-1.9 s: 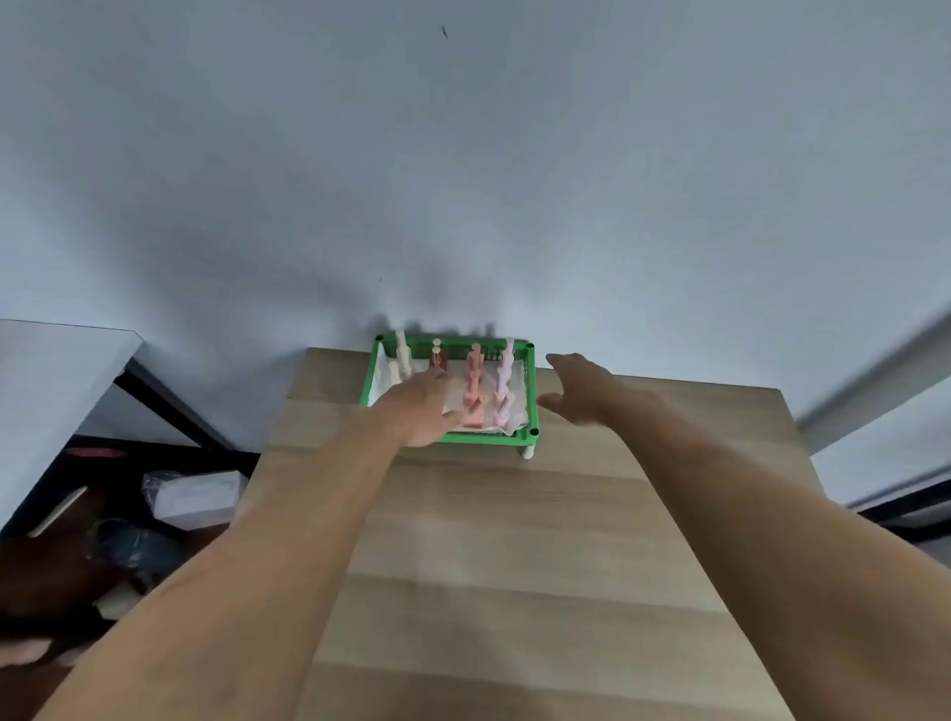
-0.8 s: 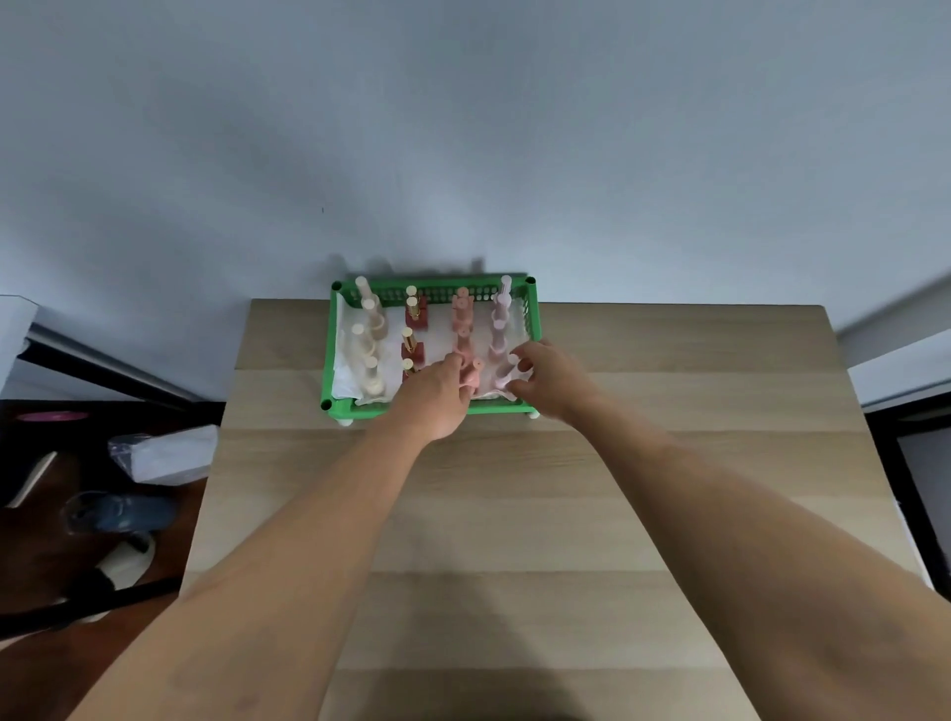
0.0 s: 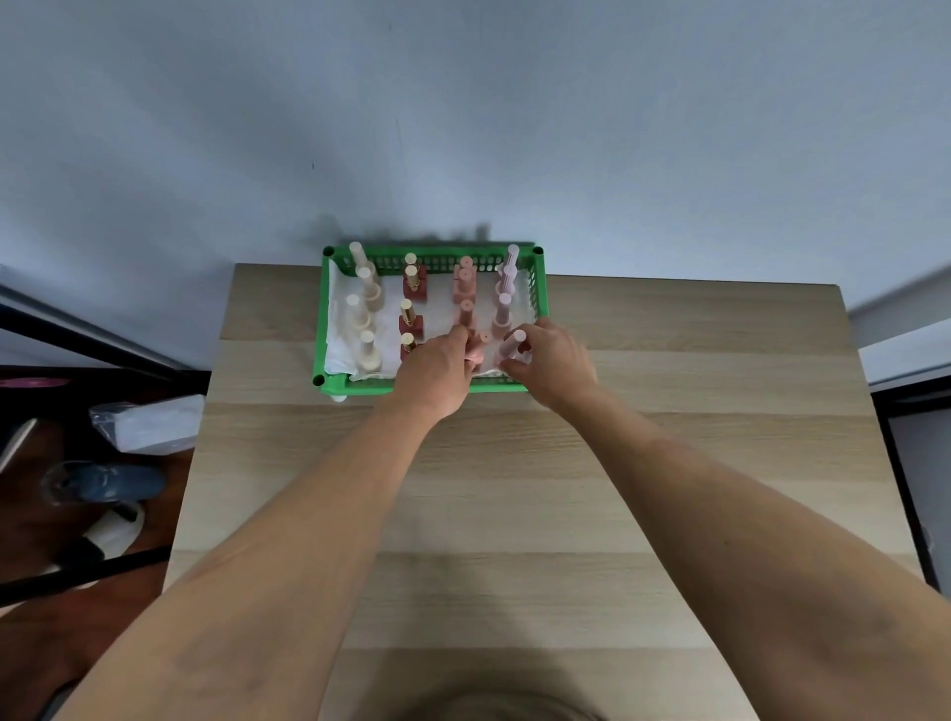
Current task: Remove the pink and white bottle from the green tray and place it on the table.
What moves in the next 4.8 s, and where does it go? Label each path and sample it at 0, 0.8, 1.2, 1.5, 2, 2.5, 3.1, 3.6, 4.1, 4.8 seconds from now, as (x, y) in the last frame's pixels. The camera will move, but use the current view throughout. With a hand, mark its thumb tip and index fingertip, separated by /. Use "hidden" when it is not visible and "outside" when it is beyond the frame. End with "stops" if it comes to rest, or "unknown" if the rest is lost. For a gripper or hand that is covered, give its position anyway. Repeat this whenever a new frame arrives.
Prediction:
pink square nail polish bottle: (475, 349) (481, 348) (530, 395) (574, 448) (597, 492) (596, 504) stops
pale lilac-white nail polish bottle: (513, 345) (541, 336) (615, 381) (672, 434) (692, 487) (687, 511) (685, 519) stops
left hand: (470, 358)/(464, 343) (474, 355)/(467, 336) (521, 405)/(516, 391) (565, 455)/(563, 447) (588, 501)/(591, 491) (590, 511)/(593, 499) (587, 521)/(587, 482) (517, 466)/(529, 470) (400, 419)/(371, 450) (373, 372)/(352, 345)
right hand: (502, 360)/(515, 348) (525, 353)/(536, 351) (601, 387)/(605, 394) (655, 438)/(656, 443) (678, 492)/(679, 492) (674, 510)/(679, 513) (694, 526)/(684, 495) (670, 438)/(658, 438) (515, 396)/(525, 408) (417, 367)/(425, 339)

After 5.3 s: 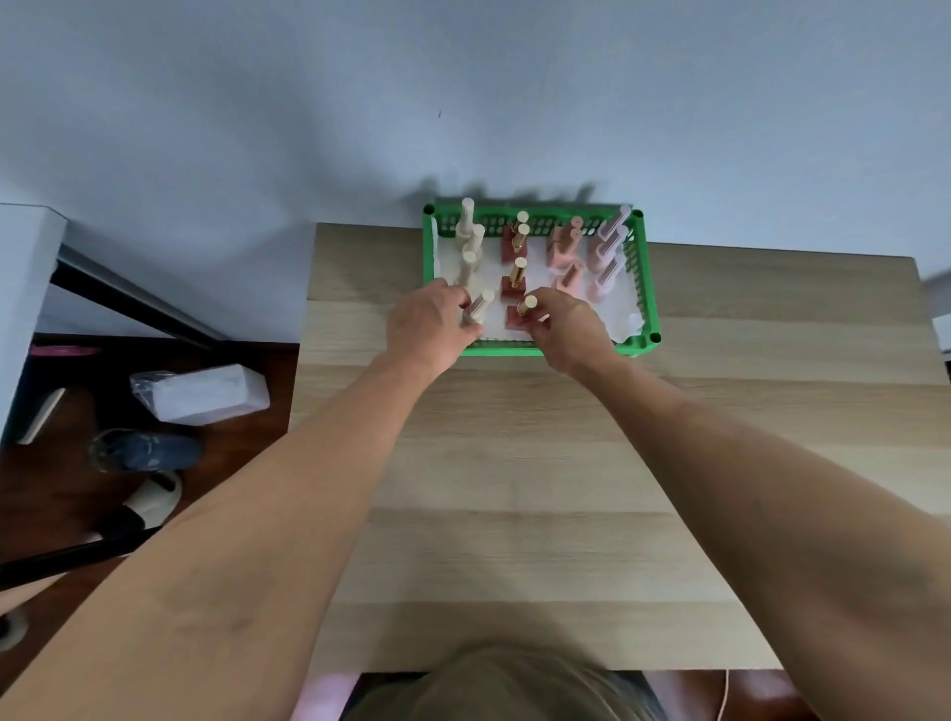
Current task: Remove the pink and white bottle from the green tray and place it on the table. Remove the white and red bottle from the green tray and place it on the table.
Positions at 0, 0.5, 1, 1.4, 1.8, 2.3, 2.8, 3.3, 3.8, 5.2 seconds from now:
cream-white nail polish bottle: (477, 309) (500, 304) (517, 387) (519, 447) (522, 466) (523, 471) (524, 473) (524, 473) (524, 473) (534, 458)
red nail polish bottle with gold cap: (520, 314) (566, 299) (613, 359) (596, 439) (593, 463) (588, 470) stops
left hand: (484, 323)/(465, 301) (504, 324)/(485, 303) (518, 402)/(506, 384) (525, 456)/(515, 444) (527, 474)/(521, 464) (528, 481)/(521, 465) (475, 478)/(483, 472) (460, 464)/(446, 482) (466, 481)/(457, 462) (530, 472)/(519, 448)
right hand: (530, 322)/(530, 311) (570, 312)/(569, 302) (619, 369)/(623, 364) (608, 448)/(609, 438) (606, 472)/(600, 459) (602, 481)/(596, 465) (619, 446)/(597, 441) (564, 462)/(549, 451) (537, 473)/(527, 459) (572, 439)/(557, 438)

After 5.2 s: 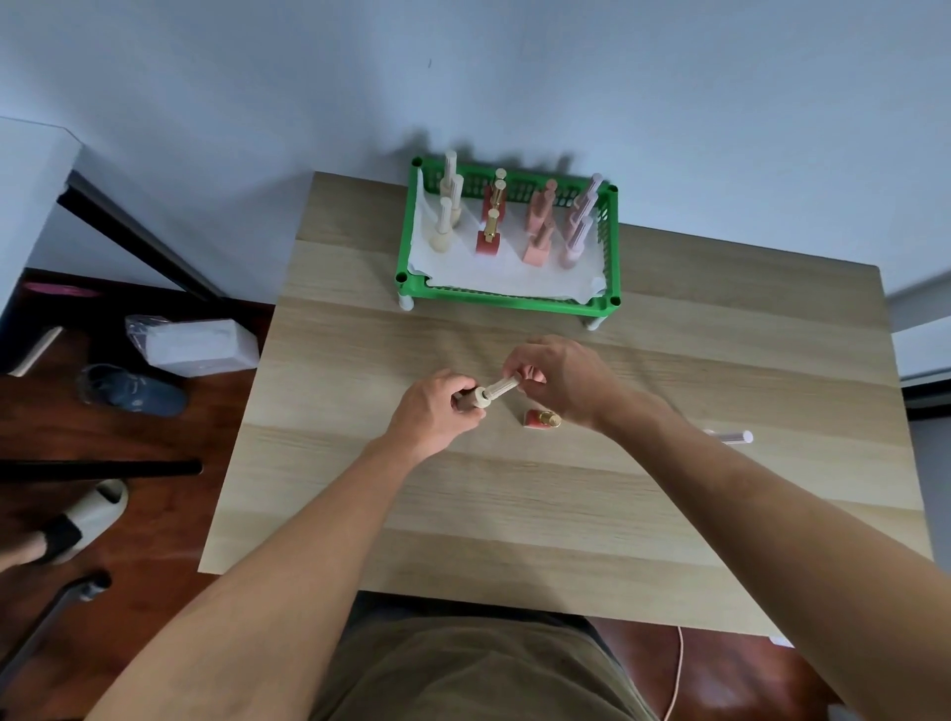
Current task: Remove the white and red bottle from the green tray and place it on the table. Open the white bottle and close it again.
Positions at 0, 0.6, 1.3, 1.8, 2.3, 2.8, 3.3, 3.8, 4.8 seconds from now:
cream-white nail polish bottle: (486, 395) (484, 398) (489, 397) (487, 394) (486, 390) (457, 394) (438, 399) stops
left hand: (482, 412)/(476, 390) (485, 414)/(477, 393) (490, 415)/(482, 391) (491, 412)/(483, 387) (487, 409)/(479, 386) (462, 413)/(455, 392) (445, 420)/(440, 395) (479, 454)/(472, 452) (548, 432)/(543, 416)
right hand: (521, 377)/(508, 375) (504, 368)/(534, 391) (510, 369)/(540, 395) (512, 372)/(530, 382) (516, 376)/(512, 369) (534, 389)/(529, 382) (548, 433)/(542, 416) (554, 410)/(550, 402) (590, 413)/(582, 403)

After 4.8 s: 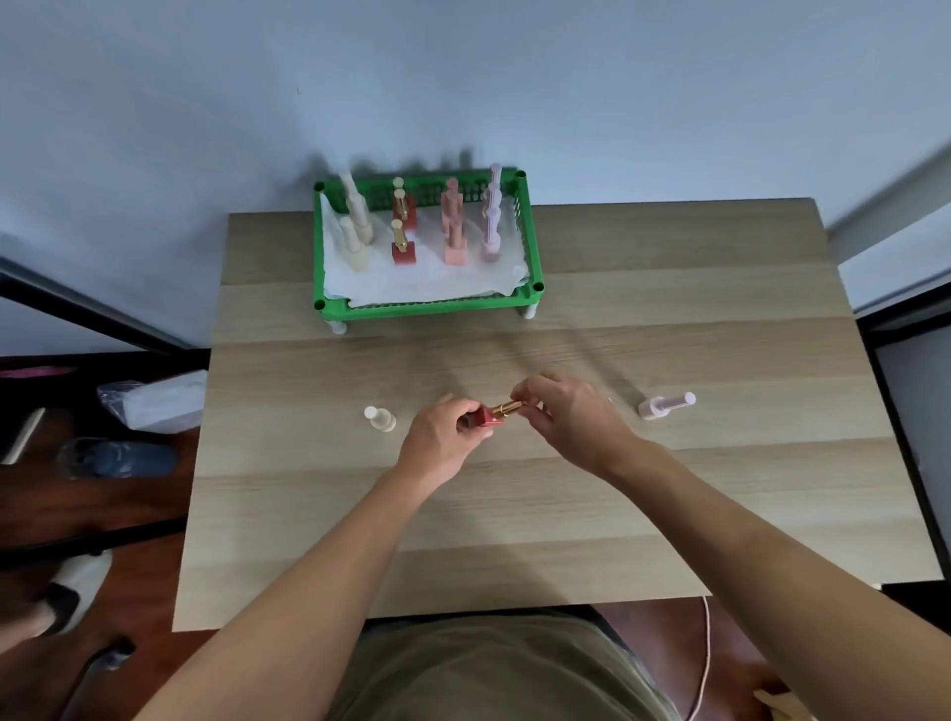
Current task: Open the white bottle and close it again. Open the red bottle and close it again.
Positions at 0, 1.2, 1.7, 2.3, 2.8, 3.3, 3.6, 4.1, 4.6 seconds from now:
left hand: (493, 430)/(487, 415) (480, 432)/(475, 413) (483, 434)/(478, 414) (487, 433)/(484, 415) (486, 433)/(479, 414) (485, 432)/(480, 415) (476, 433)/(473, 413) (465, 452)/(470, 451) (533, 464)/(527, 458)
right hand: (522, 406)/(515, 397) (499, 411)/(502, 386) (502, 393)/(530, 413) (504, 388)/(542, 420) (510, 408)/(510, 396) (502, 412)/(496, 399) (517, 411)/(512, 400) (574, 403)/(572, 404) (599, 418)/(595, 391)

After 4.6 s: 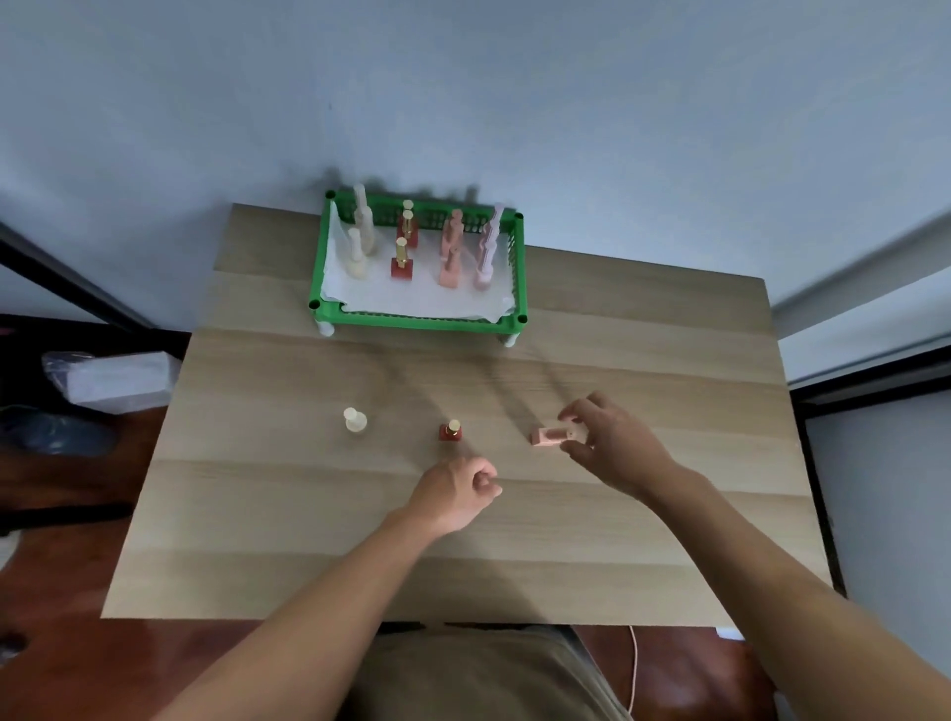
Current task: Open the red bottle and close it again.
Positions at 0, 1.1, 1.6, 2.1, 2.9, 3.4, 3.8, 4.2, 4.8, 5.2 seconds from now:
left hand: (497, 482)/(491, 477) (548, 448)/(539, 434) (544, 458)/(541, 440) (540, 455)/(540, 454) (534, 455)/(534, 446) (547, 448)/(548, 441) (547, 448)/(546, 432) stops
right hand: (564, 445)/(563, 420) (564, 428)/(571, 424) (572, 429)/(572, 422) (585, 425)/(567, 423) (568, 432)/(565, 408) (574, 406)/(596, 429) (579, 426)/(581, 415) (574, 410)/(583, 414) (572, 428)/(578, 415) (575, 429)/(570, 419)

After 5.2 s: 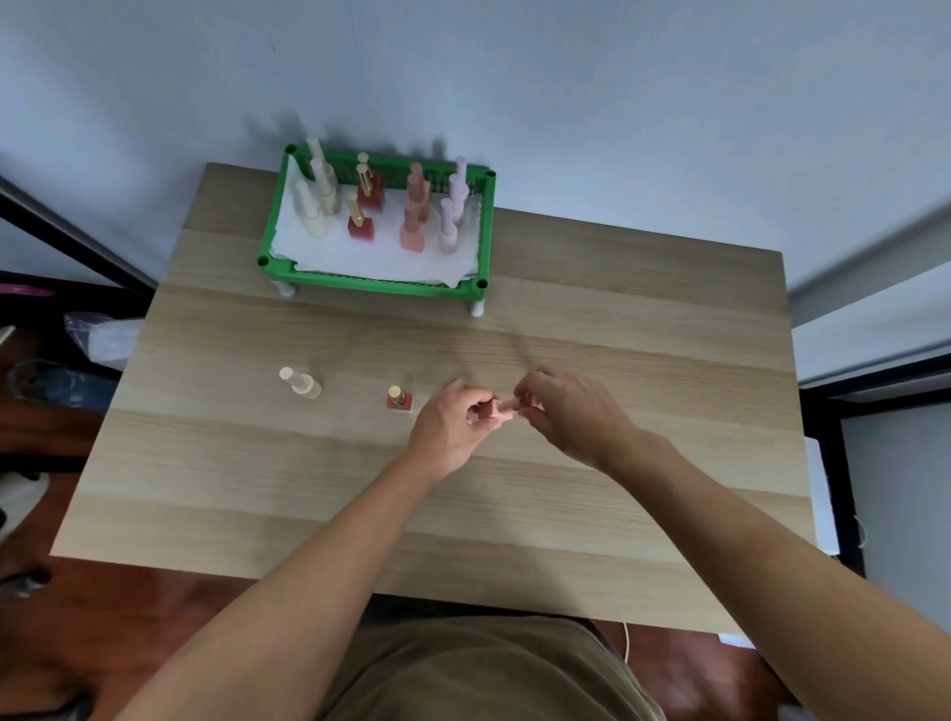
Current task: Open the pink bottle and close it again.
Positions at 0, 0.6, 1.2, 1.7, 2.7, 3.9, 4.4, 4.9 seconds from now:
left hand: (498, 422)/(495, 402) (500, 423)/(504, 404) (494, 445)/(488, 436) (566, 454)/(561, 436) (587, 446)/(585, 427) stops
right hand: (520, 402)/(519, 392) (585, 406)/(583, 390) (593, 421)/(592, 411) (619, 430)/(626, 418) (638, 432)/(638, 419) (621, 436)/(618, 414) (626, 398)/(639, 429) (617, 411)/(639, 439)

